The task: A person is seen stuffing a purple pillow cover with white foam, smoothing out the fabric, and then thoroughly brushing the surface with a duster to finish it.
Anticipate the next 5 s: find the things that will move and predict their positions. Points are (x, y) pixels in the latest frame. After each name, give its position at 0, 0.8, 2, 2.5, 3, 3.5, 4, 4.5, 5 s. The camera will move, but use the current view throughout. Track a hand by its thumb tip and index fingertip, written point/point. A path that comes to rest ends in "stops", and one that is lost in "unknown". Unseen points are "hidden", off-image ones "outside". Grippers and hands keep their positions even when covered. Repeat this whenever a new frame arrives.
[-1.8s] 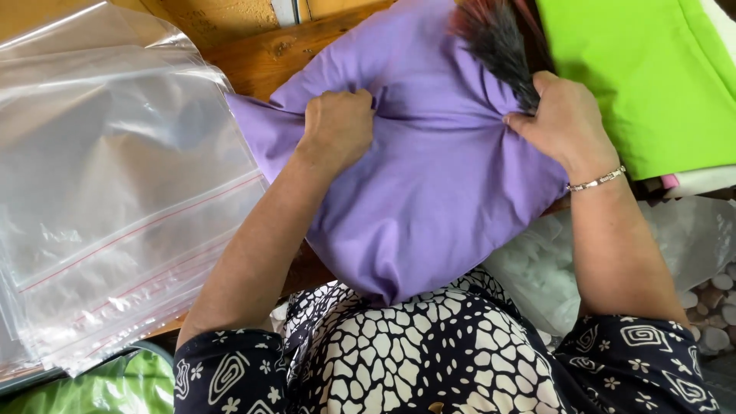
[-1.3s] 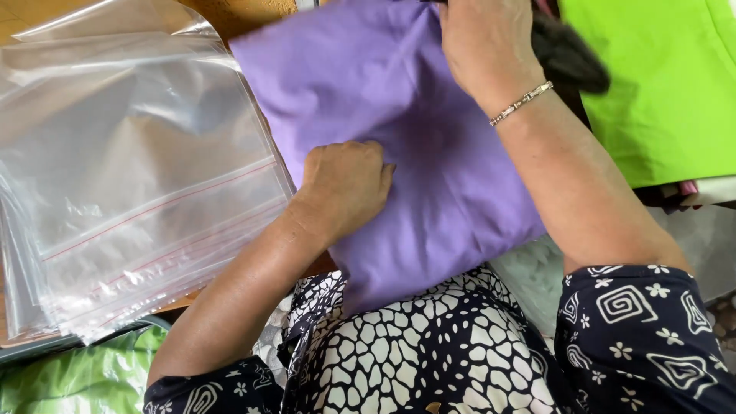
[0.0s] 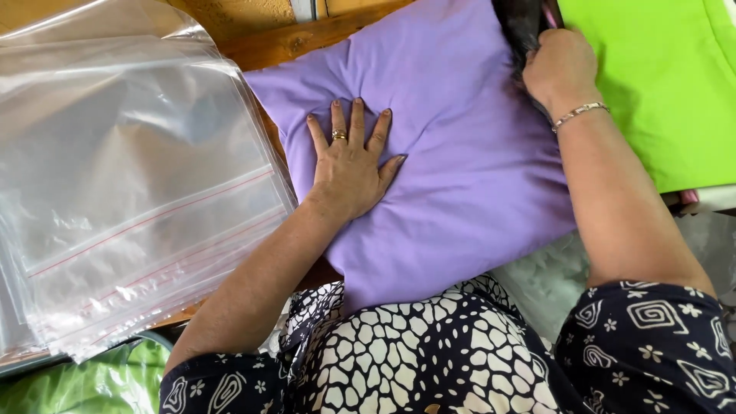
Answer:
purple pillow: (420, 149) (407, 173) (414, 169) (414, 169) (413, 163) (410, 177) (415, 146) (422, 154) (424, 158)
dark feather duster: (531, 40) (433, 180) (458, 136) (507, 115) (516, 113) (529, 176) (616, 39) (402, 135) (510, 46)
left hand: (402, 156)/(387, 111) (416, 150)/(410, 95) (379, 123)/(339, 70) (385, 133)/(342, 72) (391, 119)/(360, 76) (386, 95)/(358, 92) (352, 161)/(328, 179) (372, 145)/(338, 105) (369, 136)/(361, 105)
right hand: (535, 52)/(543, 54) (430, 171)/(416, 137) (460, 150)/(455, 119) (508, 99)/(510, 87) (530, 101)/(524, 91) (517, 183)/(533, 143) (507, 52)/(515, 37) (423, 145)/(401, 112) (528, 75)/(531, 33)

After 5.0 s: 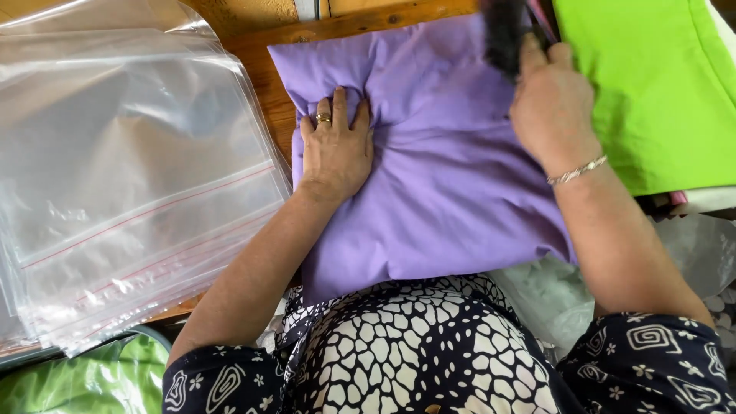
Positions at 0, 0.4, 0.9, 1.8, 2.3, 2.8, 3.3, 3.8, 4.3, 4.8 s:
purple pillow: (423, 155) (405, 160) (386, 161) (405, 159) (421, 165) (407, 165) (406, 157) (406, 157) (404, 144) (407, 152)
dark feather duster: (512, 46) (548, 64) (544, 107) stops
left hand: (371, 132)/(363, 102) (317, 128)/(332, 127) (383, 114)/(337, 65) (400, 117)/(383, 87) (344, 112)/(358, 63) (406, 156)/(365, 102) (382, 121)/(347, 94) (393, 123)/(384, 64) (387, 98)/(333, 53) (382, 109)/(356, 53)
right hand: (527, 76)/(530, 36) (564, 86)/(558, 60) (425, 97)/(428, 62) (462, 69)/(456, 44) (479, 98)/(512, 101) (412, 119)/(439, 73) (447, 96)/(463, 64) (414, 112)/(428, 110) (437, 74)/(462, 15) (413, 102)/(410, 85)

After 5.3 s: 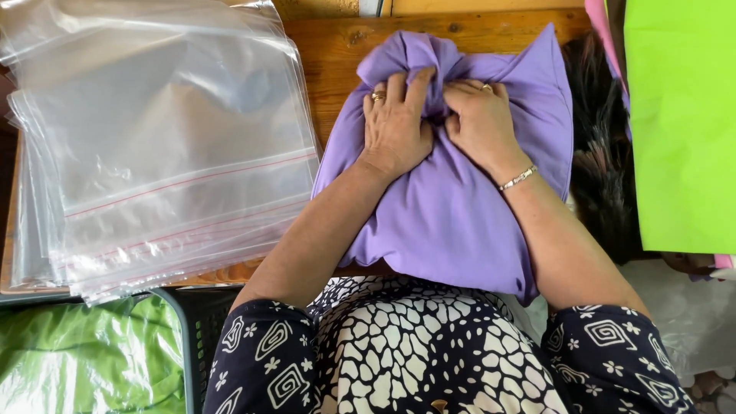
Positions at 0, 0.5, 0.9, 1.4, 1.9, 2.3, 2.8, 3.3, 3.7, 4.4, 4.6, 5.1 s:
purple pillow: (446, 167) (445, 157) (453, 158) (453, 129) (432, 104) (442, 151) (445, 151) (437, 153) (428, 147) (434, 148) (435, 160) (433, 146)
left hand: (421, 126)/(428, 69) (398, 111)/(410, 67) (452, 172)/(449, 121) (459, 112)/(460, 44) (453, 200)/(453, 148) (422, 199)/(412, 155) (433, 167)/(424, 118) (430, 69)/(405, 23) (443, 85)/(433, 41) (458, 98)/(456, 60) (444, 110)/(439, 65) (437, 82)/(376, 25)
right hand: (455, 119)/(447, 108) (484, 81)/(477, 68) (459, 241)/(474, 184) (508, 163)/(517, 126) (473, 216)/(470, 190) (565, 218)/(558, 195) (476, 183)/(506, 128) (493, 73)/(515, 17) (464, 80)/(490, 38) (499, 64)/(546, 21) (441, 92)/(437, 98) (465, 72)/(495, 25)

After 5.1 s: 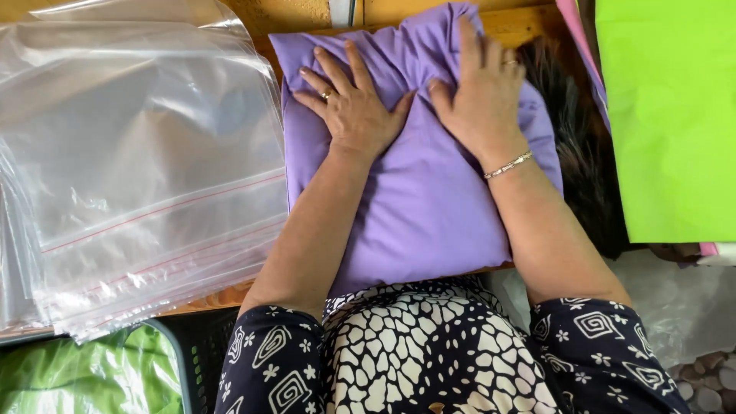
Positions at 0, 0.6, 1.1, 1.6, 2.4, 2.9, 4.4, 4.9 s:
purple pillow: (416, 155) (431, 149) (433, 158) (425, 186) (426, 185) (422, 182) (425, 176) (438, 170)
dark feather duster: (578, 144) (578, 144) (578, 144) (578, 144) (588, 160) (614, 145) (447, 99) (582, 132)
left hand: (415, 92)/(350, 40) (398, 92)/(369, 34) (423, 168)/(410, 136) (399, 160)/(380, 84) (427, 186)/(410, 129) (439, 238)/(430, 182) (450, 245)/(439, 190) (463, 234)/(449, 176)
right hand: (441, 81)/(467, 33) (494, 98)/(533, 37) (476, 192)/(478, 179) (491, 168)/(515, 136) (588, 203)/(618, 203) (609, 238)/(607, 254) (509, 151)/(497, 124) (604, 208)/(604, 179)

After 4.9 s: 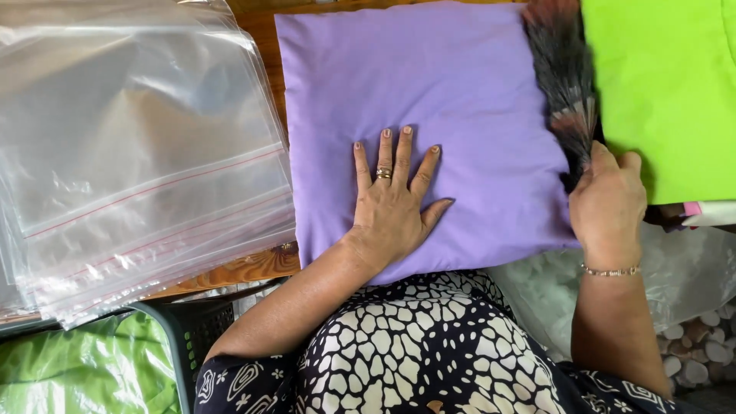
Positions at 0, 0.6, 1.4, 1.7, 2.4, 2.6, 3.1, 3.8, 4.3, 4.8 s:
purple pillow: (425, 138) (453, 102) (433, 86) (421, 119) (417, 118) (419, 130) (424, 173) (425, 167) stops
dark feather duster: (567, 92) (548, 82) (536, 93) (589, 94) (569, 84) (605, 91) (508, 112) (394, 155) (334, 136) (370, 82)
left hand: (453, 201)/(437, 144) (419, 78)/(396, 26) (469, 182)/(485, 152) (424, 209)/(439, 212) (459, 139)/(428, 103) (444, 139)/(453, 138) (454, 201)/(447, 125) (450, 188)/(461, 148) (450, 192)/(442, 171) (453, 190)/(454, 141)
right hand: (590, 172)/(590, 143) (560, 185)/(559, 147) (580, 177)/(577, 143) (616, 170)/(617, 138) (600, 159)/(602, 133) (636, 166)/(640, 137) (586, 203)/(582, 173) (508, 165)/(477, 143) (451, 134)/(425, 120) (490, 156)/(467, 121)

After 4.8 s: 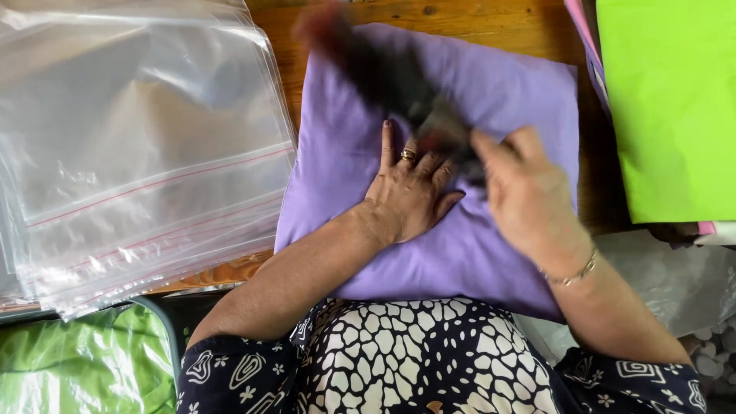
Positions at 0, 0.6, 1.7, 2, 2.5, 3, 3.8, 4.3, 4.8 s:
purple pillow: (431, 173) (433, 173) (418, 158) (415, 154) (543, 122) (474, 130) (419, 158) (409, 148) (437, 153)
dark feather duster: (397, 92) (478, 108) (601, 89) (621, 80) (621, 80) (621, 80) (621, 80) (601, 91) (651, 58)
left hand: (462, 198)/(465, 149) (462, 187)/(440, 149) (412, 120)/(374, 88) (414, 155)/(369, 93) (448, 108)/(450, 85) (355, 16)/(365, 20) (377, 129)/(364, 51) (446, 192)/(440, 131) (488, 205)/(482, 137)
right hand: (502, 166)/(480, 130) (554, 198)/(544, 167) (576, 132)/(604, 124) (493, 175)/(518, 163) (686, 143)/(699, 112) (414, 258)/(384, 225) (573, 153)/(576, 146) (588, 136)/(606, 106) (616, 140)/(633, 121)

